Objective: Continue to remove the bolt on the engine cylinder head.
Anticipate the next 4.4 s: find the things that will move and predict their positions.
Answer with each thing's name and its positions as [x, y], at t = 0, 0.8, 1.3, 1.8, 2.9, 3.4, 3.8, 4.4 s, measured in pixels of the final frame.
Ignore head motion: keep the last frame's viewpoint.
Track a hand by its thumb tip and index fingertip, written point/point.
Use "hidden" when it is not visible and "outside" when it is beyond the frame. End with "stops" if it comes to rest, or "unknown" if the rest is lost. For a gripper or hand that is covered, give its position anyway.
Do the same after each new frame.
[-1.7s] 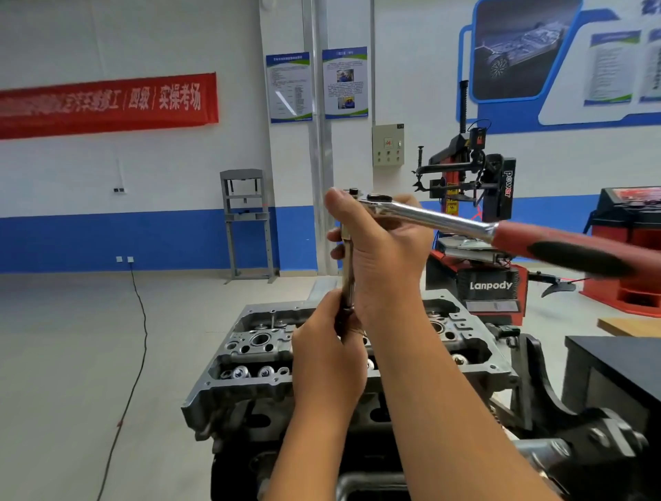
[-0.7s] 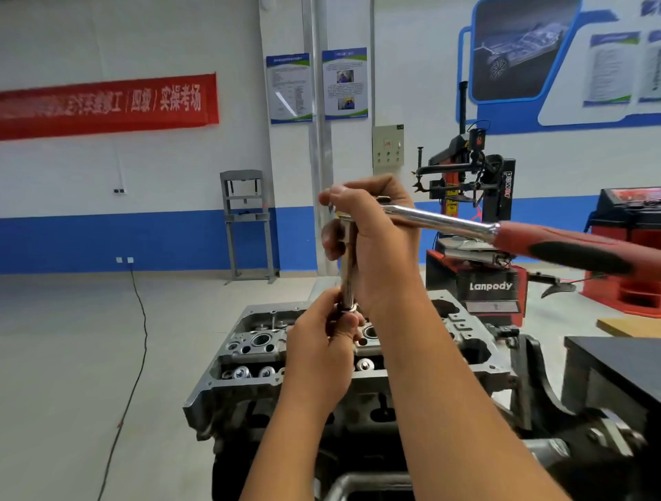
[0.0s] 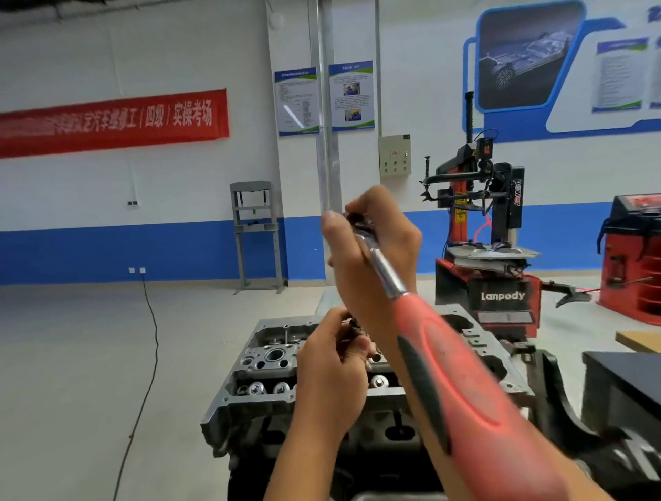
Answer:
red-handled ratchet wrench with extension bar: [389, 279] [454, 232] [455, 231] [460, 243] [456, 247] [429, 254] [448, 230] [454, 236]
left hand: [363, 335]/[373, 321] [360, 337]/[374, 326] [365, 330]/[373, 325] [362, 328]/[378, 322] [364, 336]/[374, 323] [360, 341]/[372, 331] [357, 328]/[375, 322] [356, 310]/[376, 319]
right hand: [332, 215]/[346, 231] [363, 212]/[351, 217] [360, 215]/[343, 219] [360, 214]/[345, 219] [359, 209]/[347, 218] [336, 211]/[329, 222] [355, 212]/[329, 210] [361, 206]/[344, 209]

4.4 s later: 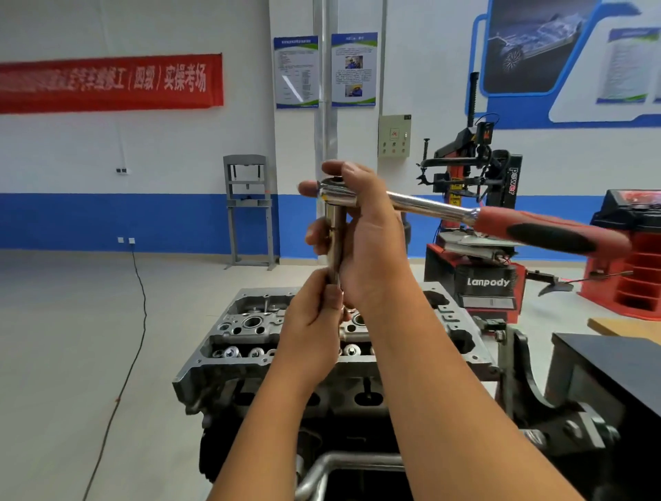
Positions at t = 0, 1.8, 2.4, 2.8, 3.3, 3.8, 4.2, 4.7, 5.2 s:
red-handled ratchet wrench with extension bar: [434, 209] [412, 205] [436, 192] [427, 202] [416, 228] [433, 223] [423, 209] [423, 207] [411, 191]
left hand: [334, 280]/[352, 289] [331, 245]/[351, 268] [338, 240]/[358, 266] [336, 247]/[359, 251] [338, 260]/[359, 276] [336, 261]/[362, 278] [335, 274]/[348, 299] [341, 279]/[356, 297] [337, 275]/[357, 292]
right hand: [340, 172]/[324, 175] [322, 173]/[308, 184] [337, 173]/[327, 184] [328, 173]/[315, 186] [329, 176]/[310, 189] [334, 175]/[316, 188] [300, 176]/[304, 191] [310, 190]/[308, 192] [314, 187]/[305, 189]

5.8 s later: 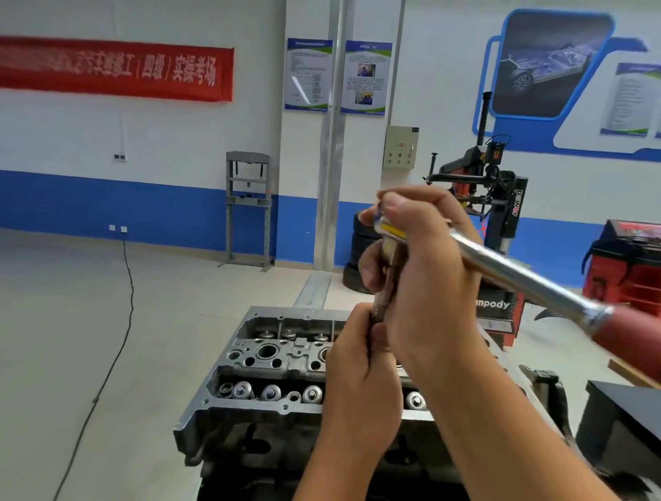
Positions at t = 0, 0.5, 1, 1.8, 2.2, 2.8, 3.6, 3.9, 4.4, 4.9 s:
red-handled ratchet wrench with extension bar: [522, 280] [530, 259] [509, 234] [498, 222] [504, 240] [502, 219] [533, 261] [494, 215] [493, 214] [501, 216]
left hand: [384, 318]/[401, 345] [388, 320]/[403, 340] [383, 321]/[400, 335] [378, 314]/[400, 336] [380, 316]/[399, 334] [382, 314]/[403, 338] [384, 317]/[403, 342] [384, 313]/[407, 333] stops
right hand: [384, 214]/[381, 217] [396, 213]/[390, 213] [389, 208]/[370, 206] [368, 211]/[360, 208] [366, 206]/[353, 210] [387, 199]/[364, 205] [392, 206]/[379, 216] [411, 200]/[392, 203] [399, 208]/[382, 207] [385, 214]/[367, 210]

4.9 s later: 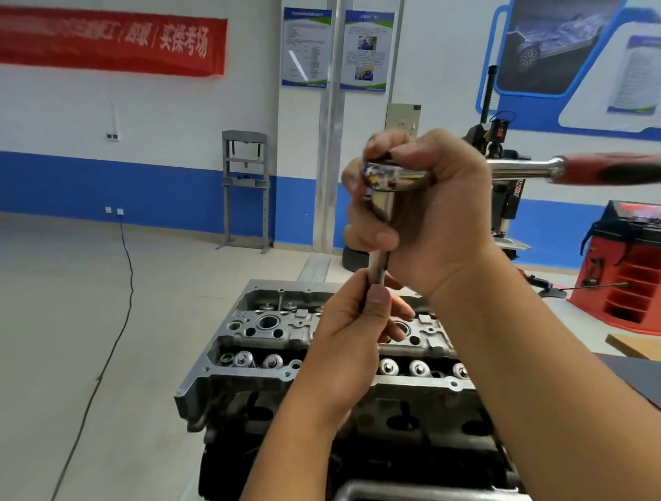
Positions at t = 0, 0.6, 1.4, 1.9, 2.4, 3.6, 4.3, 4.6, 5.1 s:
red-handled ratchet wrench with extension bar: [518, 168] [521, 176] [539, 195] [547, 198] [541, 185] [546, 197] [549, 182] [560, 202] [558, 211]
left hand: [386, 280]/[408, 302] [387, 288]/[410, 300] [385, 290]/[406, 301] [388, 293]/[404, 296] [390, 296]/[400, 296] [384, 305]/[401, 298] [394, 299]/[401, 298] stops
right hand: [393, 167]/[373, 163] [402, 160]/[383, 163] [381, 167]/[368, 168] [393, 163]/[376, 165] [385, 167]/[375, 163] [412, 158]/[393, 160] [394, 166]/[383, 162] [421, 161]/[407, 161] [413, 160]/[396, 159]

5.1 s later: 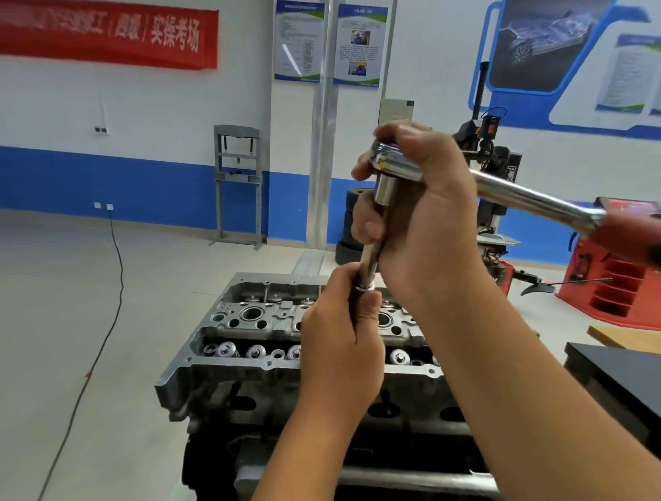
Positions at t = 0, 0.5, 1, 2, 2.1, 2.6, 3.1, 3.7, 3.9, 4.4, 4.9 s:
red-handled ratchet wrench with extension bar: [527, 200] [533, 204] [530, 205] [533, 210] [516, 172] [520, 175] [518, 179] [509, 180] [515, 203] [520, 202] [512, 196]
right hand: [388, 149]/[372, 149] [385, 153]/[364, 147] [376, 157]/[365, 150] [372, 157]/[369, 154] [361, 159]/[356, 152] [369, 157]/[363, 150] [373, 148]/[364, 148] [408, 142]/[389, 146] [366, 147]/[366, 153] [377, 144]/[367, 150] [363, 143]/[360, 152]

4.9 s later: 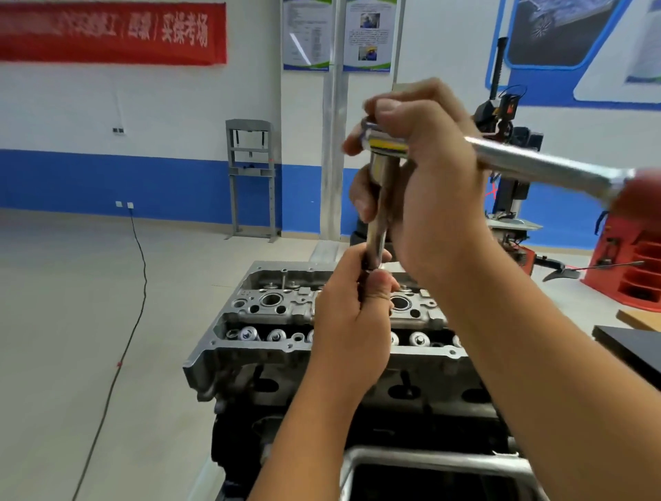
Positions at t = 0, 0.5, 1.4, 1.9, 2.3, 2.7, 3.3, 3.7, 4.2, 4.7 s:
red-handled ratchet wrench with extension bar: [537, 167] [540, 146] [523, 169] [535, 160] [538, 182] [558, 169] [506, 174] [537, 186] [521, 184] [477, 197]
left hand: [384, 266]/[402, 268] [387, 263]/[403, 265] [375, 267]/[396, 265] [385, 267]/[398, 272] [378, 273]/[404, 268] [386, 270]/[403, 273] [384, 270]/[397, 280] stops
right hand: [378, 119]/[376, 129] [379, 123]/[375, 128] [370, 119]/[372, 126] [371, 120]/[362, 125] [396, 117]/[388, 125] [409, 114]/[397, 125] [365, 122]/[358, 128] [388, 123]/[385, 130] [389, 116]/[383, 128] [372, 122]/[371, 133]

